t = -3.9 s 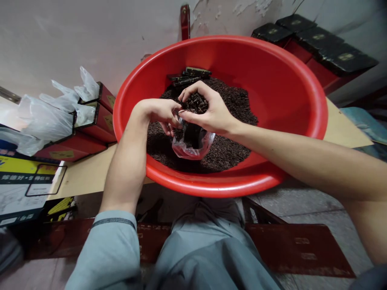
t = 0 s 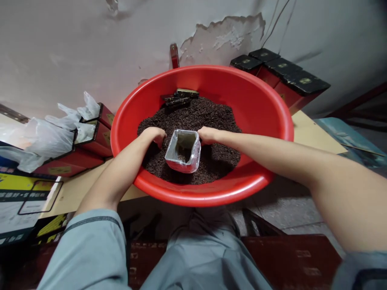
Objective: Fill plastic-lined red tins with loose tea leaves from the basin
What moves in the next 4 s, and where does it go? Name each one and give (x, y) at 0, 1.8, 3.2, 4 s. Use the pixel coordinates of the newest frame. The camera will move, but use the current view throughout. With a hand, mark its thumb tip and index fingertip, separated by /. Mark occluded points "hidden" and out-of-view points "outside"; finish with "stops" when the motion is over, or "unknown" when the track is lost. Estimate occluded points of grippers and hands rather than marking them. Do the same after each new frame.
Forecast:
left hand: (160, 151)/(166, 143) (181, 139)/(182, 142) unknown
right hand: (202, 146)/(196, 143) (183, 155)/(177, 158) (198, 161)/(195, 162) (196, 172)/(193, 175)

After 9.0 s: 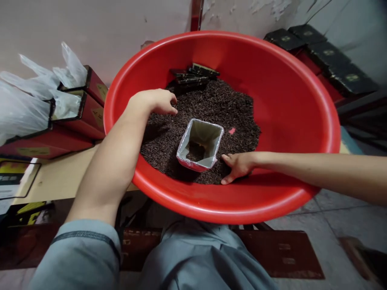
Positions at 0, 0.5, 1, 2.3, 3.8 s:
left hand: (175, 113)/(177, 103) (174, 116)/(174, 106) (178, 138)/(176, 118) (184, 141)/(185, 138) (193, 98)/(202, 94)

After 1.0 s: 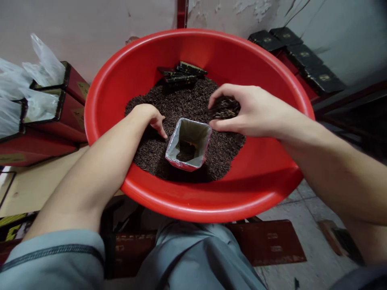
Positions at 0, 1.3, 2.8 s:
left hand: (168, 139)/(166, 119) (175, 141)/(176, 138) (181, 98)/(190, 94)
right hand: (210, 122)/(208, 109) (195, 119)/(189, 127) (201, 109)/(201, 98)

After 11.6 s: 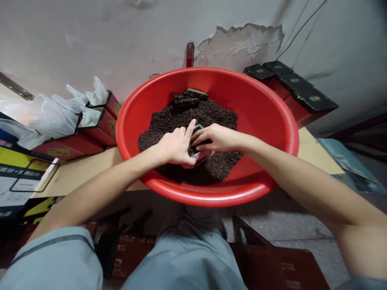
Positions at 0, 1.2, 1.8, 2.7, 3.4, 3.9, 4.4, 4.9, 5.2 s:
left hand: (195, 159)/(194, 118) (180, 121)/(176, 129) (180, 124)/(177, 129) (177, 127)/(173, 132) (177, 131)/(173, 133) (177, 133)/(173, 136) stops
right hand: (197, 146)/(191, 148) (202, 148)/(194, 156) (198, 152)/(189, 155) (198, 152)/(192, 153) (198, 150)/(190, 151) (200, 151)/(191, 152) (200, 151)/(191, 153) (199, 150)/(187, 153) (194, 137)/(183, 142)

